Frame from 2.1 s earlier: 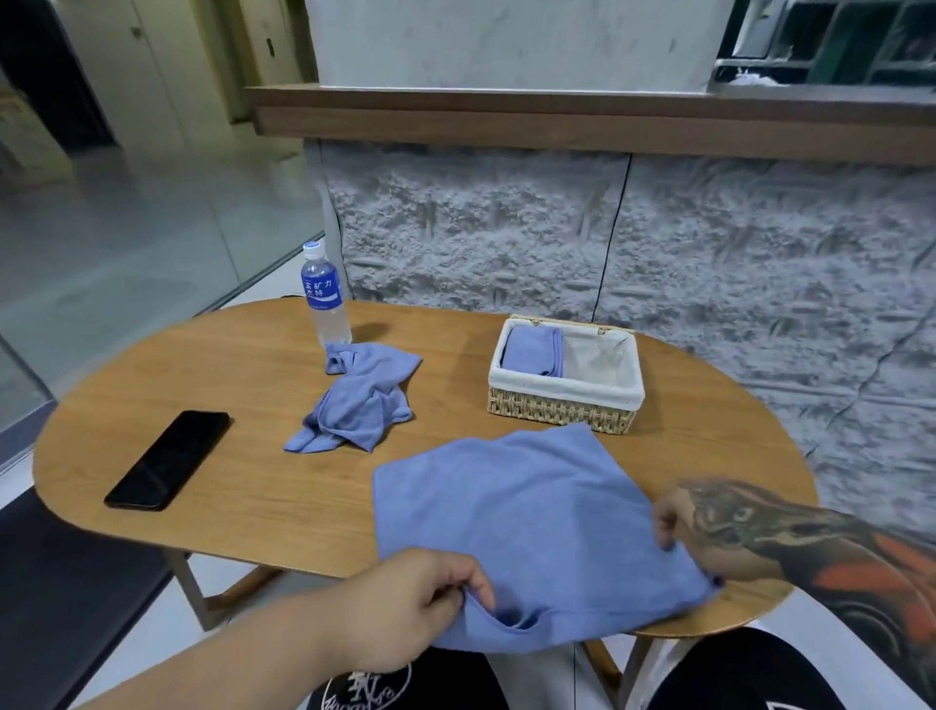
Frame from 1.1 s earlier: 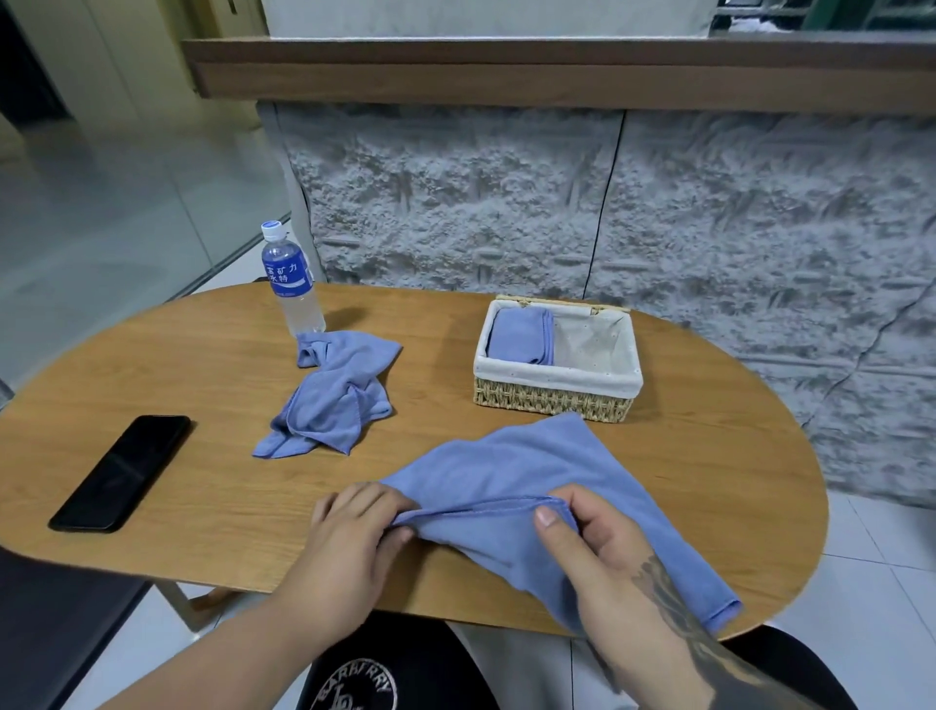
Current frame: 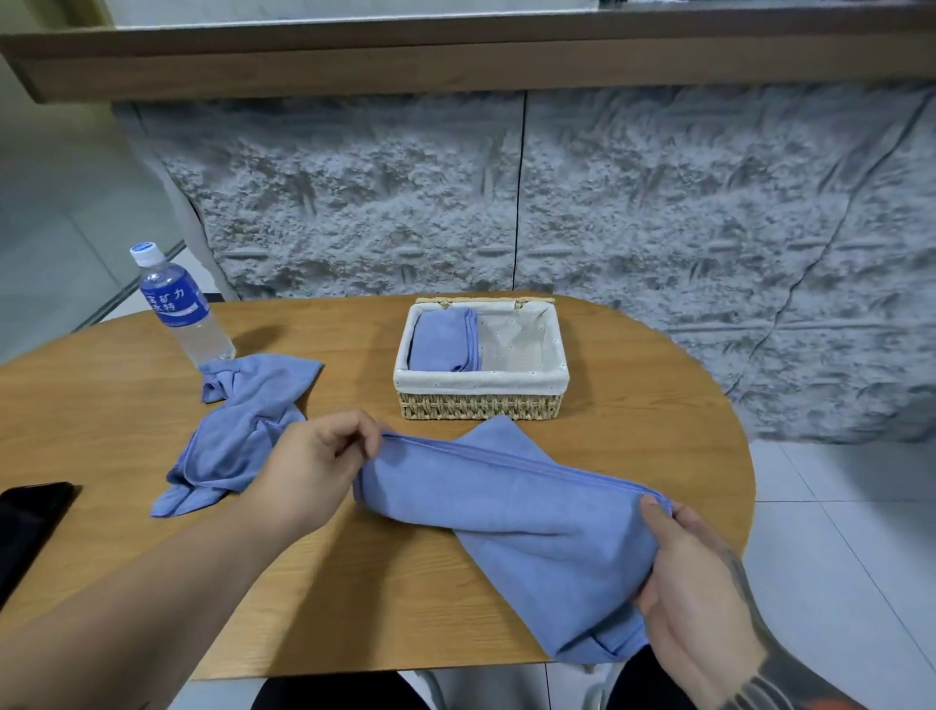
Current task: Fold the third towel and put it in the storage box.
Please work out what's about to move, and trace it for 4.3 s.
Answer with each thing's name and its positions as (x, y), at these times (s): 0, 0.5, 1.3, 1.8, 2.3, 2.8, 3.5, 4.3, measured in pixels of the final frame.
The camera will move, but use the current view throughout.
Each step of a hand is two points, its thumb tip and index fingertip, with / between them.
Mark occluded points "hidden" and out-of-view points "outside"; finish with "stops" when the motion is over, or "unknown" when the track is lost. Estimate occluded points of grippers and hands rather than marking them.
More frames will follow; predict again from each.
blue towel: (534, 527) (541, 529) (539, 537) (556, 546) (564, 548) (575, 541) (483, 450) (453, 413)
wicker storage box with white lining: (481, 360) (481, 360) (481, 360) (481, 360) (495, 341) stops
left hand: (353, 455)/(370, 458) (414, 455)/(419, 430) (459, 398)/(447, 408) (498, 424)/(501, 411) (536, 425)/(536, 425) (540, 411)/(535, 411) (367, 409)/(359, 411) (306, 393)/(271, 401)
right hand: (638, 494)/(619, 498) (640, 512)/(629, 515) (643, 570)/(639, 562) (666, 576)/(666, 590) (638, 601)/(656, 579) (685, 586)/(700, 575) (605, 413)/(605, 404) (602, 364)/(604, 355)

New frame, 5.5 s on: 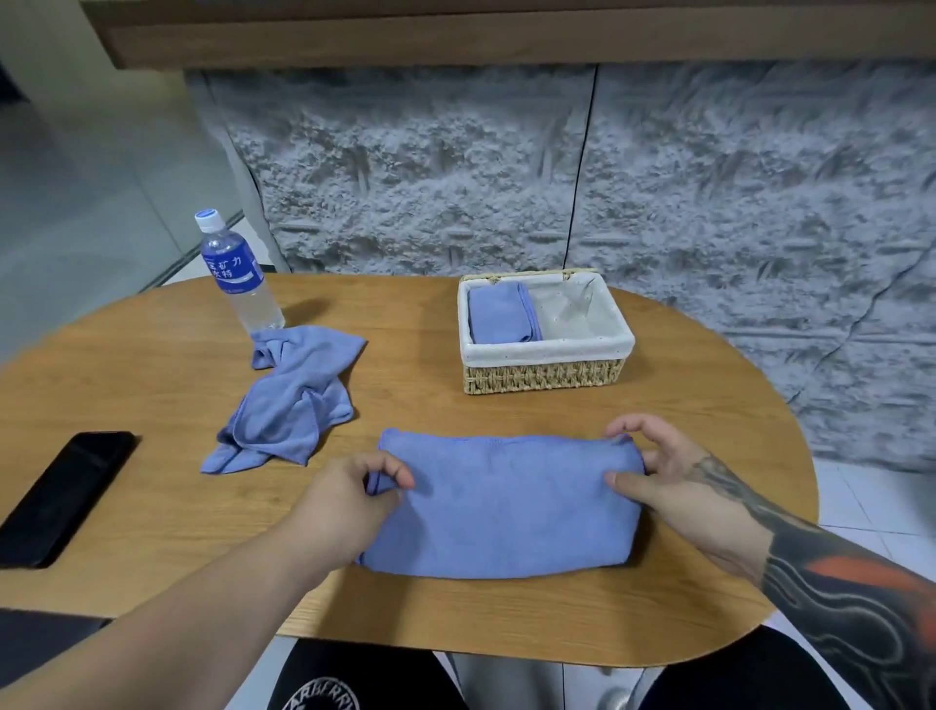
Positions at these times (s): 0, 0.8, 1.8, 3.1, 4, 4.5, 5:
blue towel: (505, 505) (493, 493) (488, 494) (485, 499) (496, 474) (505, 475) (529, 462)
left hand: (392, 494)/(409, 483) (378, 496)/(404, 458) (539, 527)/(547, 464) (396, 455)/(342, 427) (392, 434)/(414, 429) (484, 450)/(481, 379) (534, 392)/(537, 381)
right hand: (606, 484)/(601, 445) (618, 477)/(612, 484) (589, 567)/(619, 552) (574, 451)/(583, 447) (595, 426)/(574, 418) (518, 429)/(519, 370) (529, 353)/(546, 313)

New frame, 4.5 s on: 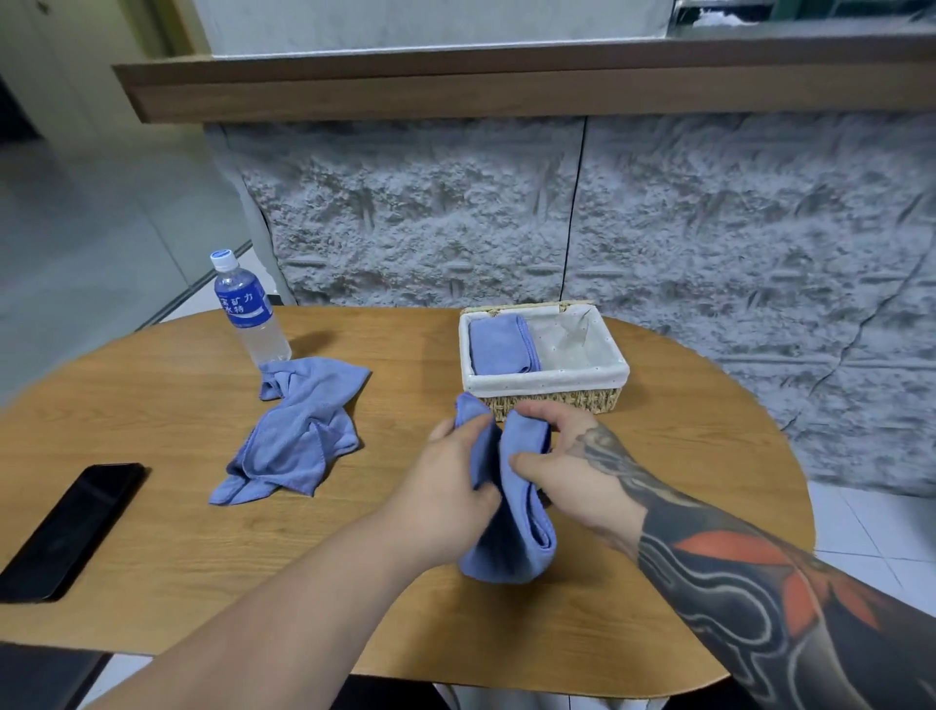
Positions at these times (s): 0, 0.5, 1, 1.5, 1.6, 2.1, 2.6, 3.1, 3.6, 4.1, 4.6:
blue towel: (507, 505) (527, 492) (471, 494) (466, 484) (461, 486) (487, 497) (510, 507) (536, 514) (556, 483) (589, 409) (597, 359)
left hand: (486, 480)/(483, 411) (534, 424)/(536, 413) (430, 467)/(420, 438) (447, 461)/(436, 427) (438, 459)/(437, 432) (469, 466)/(482, 469) (497, 497)/(510, 499) (461, 519)/(461, 517) (521, 502)/(546, 500) (576, 464)/(596, 437) (597, 417)/(618, 421)
right hand: (519, 459)/(519, 401) (528, 387)/(543, 348) (547, 447)/(545, 439) (460, 475)/(470, 486) (467, 470)/(465, 471) (502, 477)/(484, 473) (542, 481)/(523, 464) (590, 501)/(611, 500) (626, 393)/(589, 425) (626, 395)/(599, 392) (602, 320)/(595, 329)

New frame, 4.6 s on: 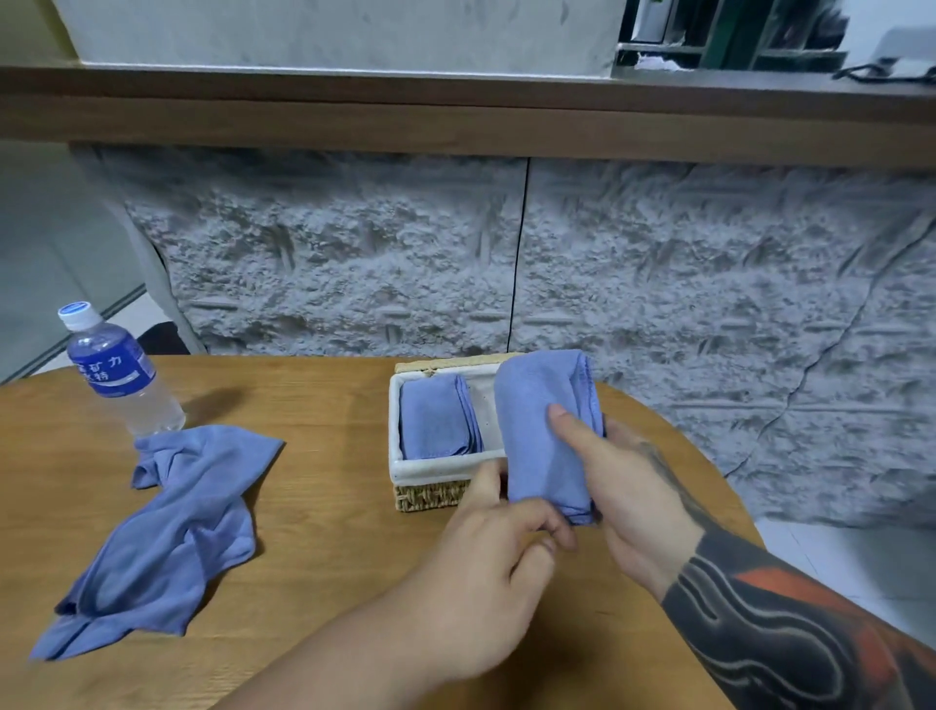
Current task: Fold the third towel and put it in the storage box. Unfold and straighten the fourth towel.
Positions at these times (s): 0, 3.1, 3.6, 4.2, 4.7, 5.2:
blue towel: (547, 432) (511, 516) (502, 445) stops
blue towel: (173, 534) (173, 534) (188, 519) (233, 526) (327, 498) (413, 502)
wicker storage box with white lining: (477, 432) hidden hidden (455, 465) (481, 471) (481, 471)
left hand: (546, 537)/(571, 543) (489, 475)/(496, 446) (185, 515)/(151, 495) (222, 478)/(235, 469) (308, 429)/(334, 372) (332, 359)/(382, 350)

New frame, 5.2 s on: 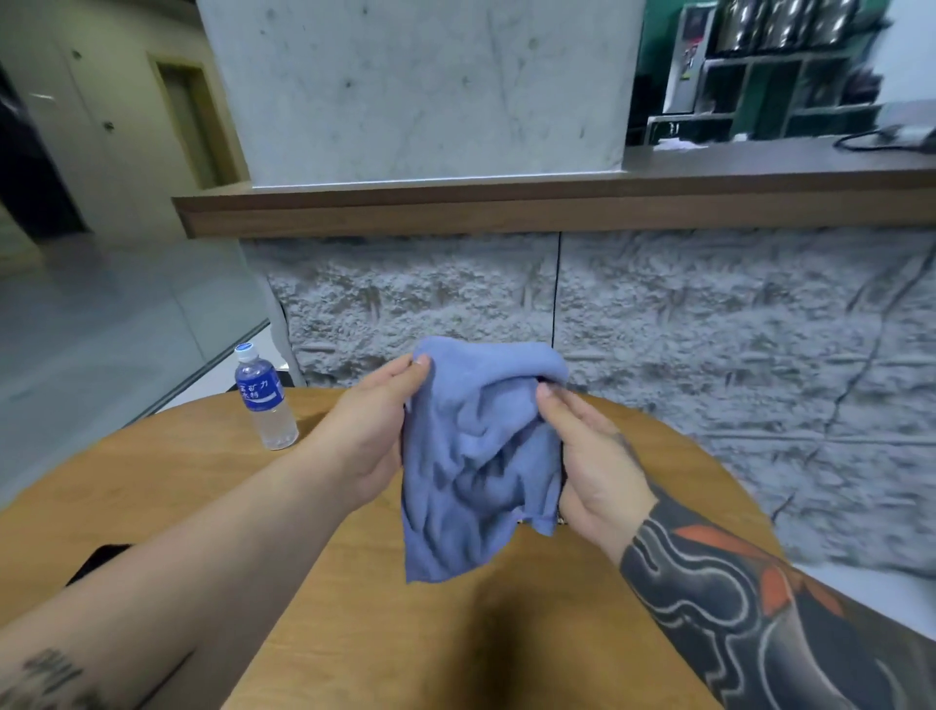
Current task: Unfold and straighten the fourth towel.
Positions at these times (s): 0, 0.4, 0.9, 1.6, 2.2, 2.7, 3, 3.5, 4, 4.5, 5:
blue towel: (480, 451) (529, 460) (480, 498) (467, 497) (454, 445) (466, 468) (449, 584) outside outside outside (513, 706)
left hand: (433, 362)/(460, 359) (471, 363)/(496, 356) (428, 388)/(457, 382) (372, 328)/(378, 340) (328, 351)/(343, 322) (332, 348)/(350, 347) (301, 493)/(337, 501) (322, 635)/(347, 652) outside (388, 682)/(426, 681) (385, 598)/(383, 634)
right hand: (534, 393)/(519, 388) (593, 385)/(602, 391) (535, 473)/(545, 469) (516, 409)/(528, 391) (578, 331)/(570, 334) (603, 340)/(576, 348) (615, 521)/(575, 498) (593, 609)/(576, 623) (656, 693)/outside (636, 657)/(624, 698) (595, 559)/(596, 580)

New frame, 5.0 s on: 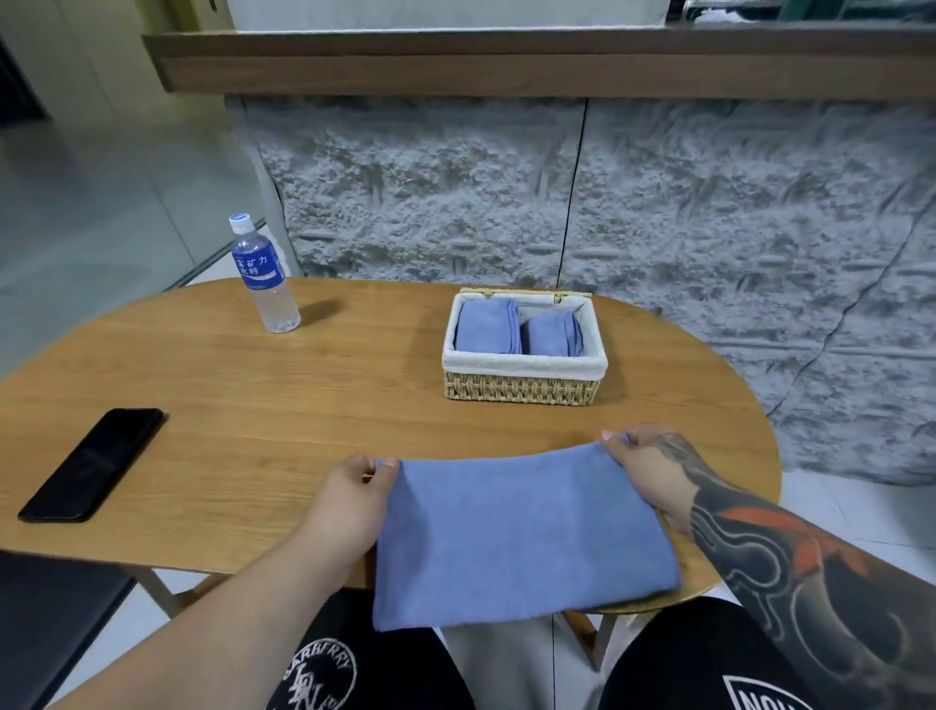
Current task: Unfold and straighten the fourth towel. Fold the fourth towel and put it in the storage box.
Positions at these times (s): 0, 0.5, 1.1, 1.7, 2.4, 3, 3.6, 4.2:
blue towel: (519, 534) (518, 534) (512, 534) (508, 533) (511, 498) (508, 470) (516, 479) (574, 454)
left hand: (396, 454)/(393, 486) (402, 472)/(389, 466) (501, 536)/(496, 471) (476, 467)/(472, 437) (450, 462)/(438, 451) (423, 527)/(442, 495) (389, 510)/(429, 485) (593, 509)/(614, 506)
right hand: (598, 429)/(597, 448) (585, 447)/(593, 445) (539, 504)/(535, 442) (568, 470)/(555, 450) (562, 449)/(554, 425) (594, 530)/(580, 507) (479, 522)/(483, 480) (577, 396)/(568, 423)

